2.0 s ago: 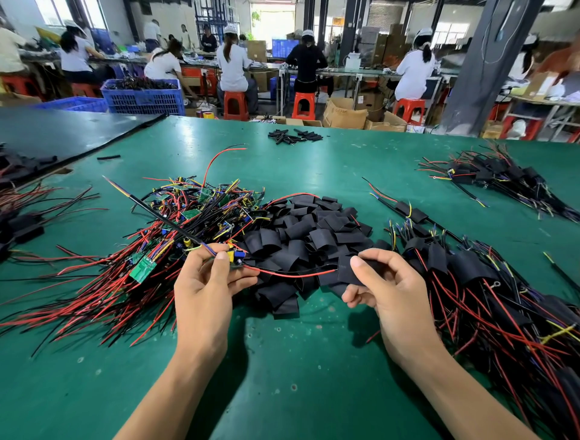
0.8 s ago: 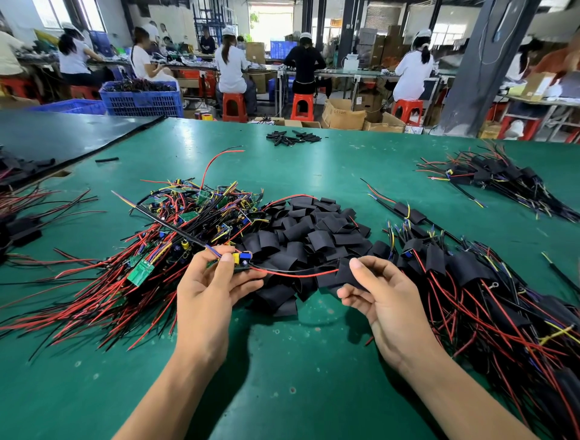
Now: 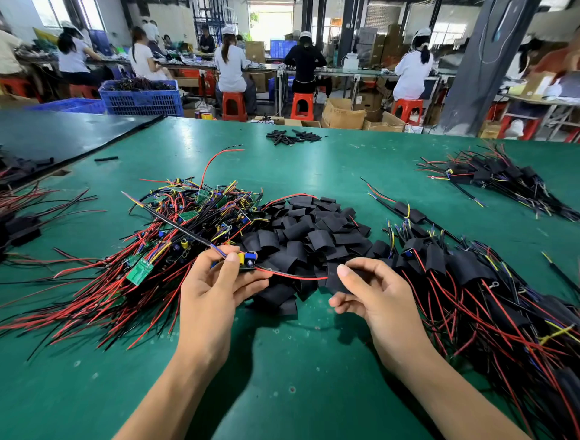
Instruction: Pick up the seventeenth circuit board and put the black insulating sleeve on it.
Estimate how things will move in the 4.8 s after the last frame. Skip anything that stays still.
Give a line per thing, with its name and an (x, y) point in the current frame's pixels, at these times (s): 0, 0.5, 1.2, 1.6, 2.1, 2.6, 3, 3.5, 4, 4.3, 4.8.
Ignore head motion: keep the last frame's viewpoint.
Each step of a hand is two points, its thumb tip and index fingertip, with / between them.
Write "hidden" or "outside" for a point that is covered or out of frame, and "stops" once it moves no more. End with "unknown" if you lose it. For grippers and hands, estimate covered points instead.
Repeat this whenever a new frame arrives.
small circuit board with yellow and blue parts and wires: (246, 259) (278, 271) (286, 268) (307, 279) (301, 272) (301, 272) (300, 273) (301, 275) (306, 278) (310, 280) (315, 283)
black insulating sleeve: (341, 277) (342, 278) (349, 273) (333, 280) (333, 273) (332, 274) (331, 275) (329, 275) (330, 277) (324, 280) (325, 281)
left hand: (232, 254)/(238, 253) (271, 270)/(274, 261) (276, 271)/(283, 264) (301, 289)/(305, 278) (295, 281)/(302, 277) (297, 280)/(303, 279) (295, 282)/(303, 280) (298, 284)/(305, 285) (306, 287)/(310, 288) (299, 287)/(311, 285) (304, 292)/(312, 276)
right hand: (339, 270)/(343, 267) (336, 272)/(352, 258) (349, 271)/(352, 256) (333, 278)/(332, 265) (329, 276)/(327, 268) (321, 280)/(325, 268) (321, 278)/(327, 265) (326, 282)/(326, 268) (331, 278)/(321, 274) (322, 284)/(314, 275) (323, 283)/(311, 277)

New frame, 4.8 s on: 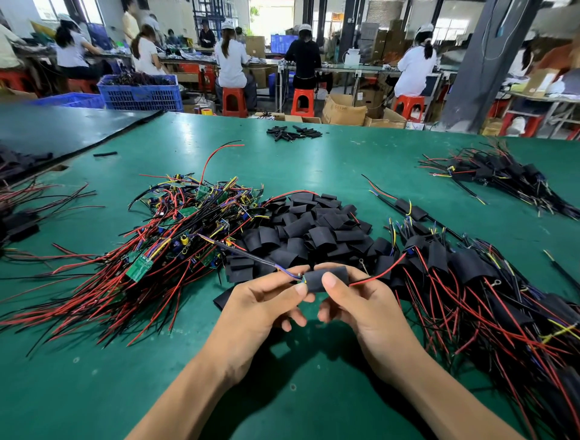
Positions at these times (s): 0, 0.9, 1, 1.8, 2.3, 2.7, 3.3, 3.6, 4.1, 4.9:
black insulating sleeve: (326, 279) (326, 279) (328, 277) (317, 278) (320, 274) (318, 275) (318, 280) (319, 281) (318, 287) (315, 285)
left hand: (305, 289)/(313, 273) (308, 290)/(310, 284) (305, 285)/(311, 281) (296, 287)/(303, 272) (299, 289)/(304, 273) (300, 294)/(305, 282) (307, 298)/(302, 281) (303, 290)/(297, 286) (296, 291)/(299, 279) (307, 286)/(300, 273)
right hand: (324, 280)/(312, 274) (321, 273)/(304, 277) (329, 266)/(307, 271) (331, 272)/(306, 272) (339, 268)/(321, 258) (339, 266)/(319, 250) (332, 278)/(315, 267) (332, 278)/(320, 269) (320, 283)/(326, 282) (326, 274)/(310, 292)

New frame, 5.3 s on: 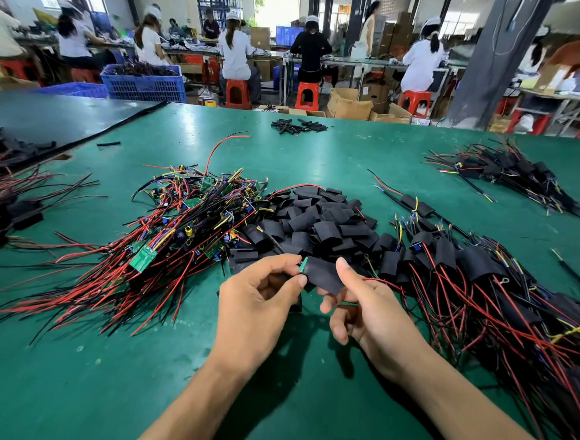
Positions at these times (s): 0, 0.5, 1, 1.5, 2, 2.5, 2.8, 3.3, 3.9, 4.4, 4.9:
left hand: (302, 280)/(304, 265) (306, 278)/(301, 277) (305, 278)/(302, 277) (300, 277)/(297, 279) (296, 276)/(299, 263) (295, 278)/(297, 270) (291, 265)/(293, 275) (298, 275)/(301, 267) (303, 280)/(303, 266) (320, 294)/(319, 273) (315, 298)/(314, 275)
right hand: (338, 261)/(316, 291) (335, 261)/(321, 297) (334, 264)/(330, 304) (332, 265)/(333, 299) (332, 267)/(335, 298) (329, 270)/(323, 288) (331, 277)/(318, 266) (331, 280)/(326, 256) (328, 277)/(321, 260) (345, 262)/(321, 258) (333, 271)/(312, 265)

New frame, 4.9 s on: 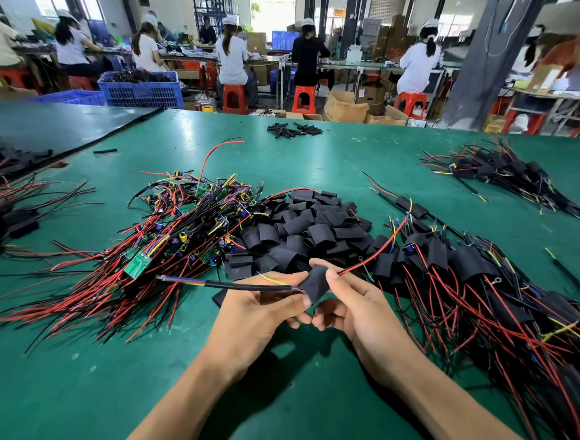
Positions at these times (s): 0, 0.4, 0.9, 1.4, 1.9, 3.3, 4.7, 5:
left hand: (308, 301)/(307, 279) (292, 291)/(294, 272) (294, 296)/(293, 272) (300, 293)/(308, 291) (299, 292)/(307, 290) (302, 290)/(308, 284) stops
right hand: (326, 274)/(305, 268) (323, 281)/(316, 257) (321, 285)/(313, 265) (323, 279)/(313, 265) (321, 287)/(316, 269) (312, 296)/(313, 273) (310, 291)/(315, 279) (312, 290)/(314, 279)

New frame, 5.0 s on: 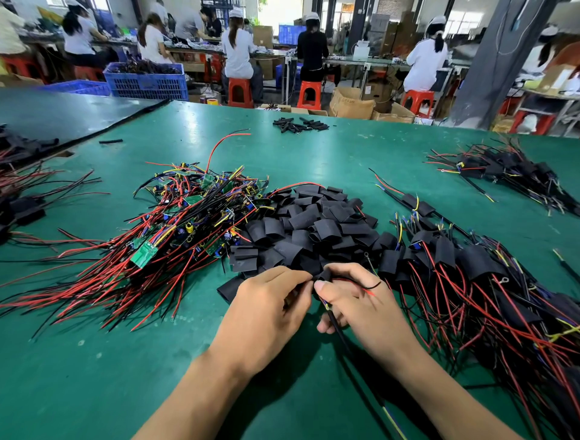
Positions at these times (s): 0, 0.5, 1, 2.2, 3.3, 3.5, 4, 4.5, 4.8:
small circuit board with yellow and blue parts and wires: (323, 278) (326, 279) (325, 278) (327, 262) (331, 280) stops
black insulating sleeve: (324, 276) (326, 277) (324, 277) (329, 263) (334, 280) stops
left hand: (310, 284)/(314, 280) (321, 286)/(318, 288) (322, 284)/(318, 289) (305, 268)/(308, 248) (313, 281)/(310, 275) (313, 280)/(311, 273) (311, 282)/(304, 272) (319, 284)/(310, 281) (322, 294)/(310, 271)
right hand: (318, 284)/(319, 273) (331, 292)/(316, 275) (323, 290)/(306, 268) (335, 261)/(329, 250) (321, 283)/(314, 270) (324, 277)/(313, 268) (323, 280)/(313, 265) (324, 281)/(315, 273) (321, 287)/(313, 266)

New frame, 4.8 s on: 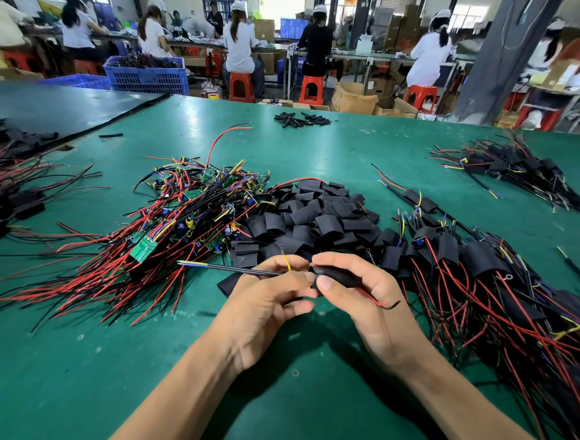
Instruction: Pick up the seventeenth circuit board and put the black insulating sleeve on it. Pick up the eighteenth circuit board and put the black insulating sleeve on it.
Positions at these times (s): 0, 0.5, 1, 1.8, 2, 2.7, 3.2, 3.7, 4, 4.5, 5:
small circuit board with yellow and blue parts and wires: (333, 277) (328, 284) (313, 305) (328, 271) (335, 279) (323, 270) (432, 233) (434, 244) stops
black insulating sleeve: (336, 277) (330, 284) (315, 305) (329, 271) (336, 279) (325, 270) (432, 233) (434, 244) stops
small circuit board with yellow and blue parts and wires: (233, 229) (233, 229) (233, 229) (233, 229) (233, 229) (233, 229) (233, 229) (233, 229) (233, 229) (238, 224) (247, 238)
left hand: (323, 290)/(311, 266) (317, 288)/(303, 271) (316, 272)/(289, 292) (313, 280)/(312, 269) (317, 277)/(318, 274) (301, 268)/(307, 274) (292, 260)/(302, 260) (234, 243)/(227, 229) (222, 245)/(213, 227) (235, 226)/(236, 230) (277, 262)/(283, 257)
right hand: (322, 283)/(315, 262) (317, 286)/(319, 251) (301, 306)/(299, 276) (324, 265)/(323, 270) (338, 251)/(320, 282) (322, 273)/(319, 279) (442, 226)/(407, 233) (379, 239)/(354, 255) (329, 268)/(322, 276) (334, 269)/(331, 261) (323, 276)/(319, 265)

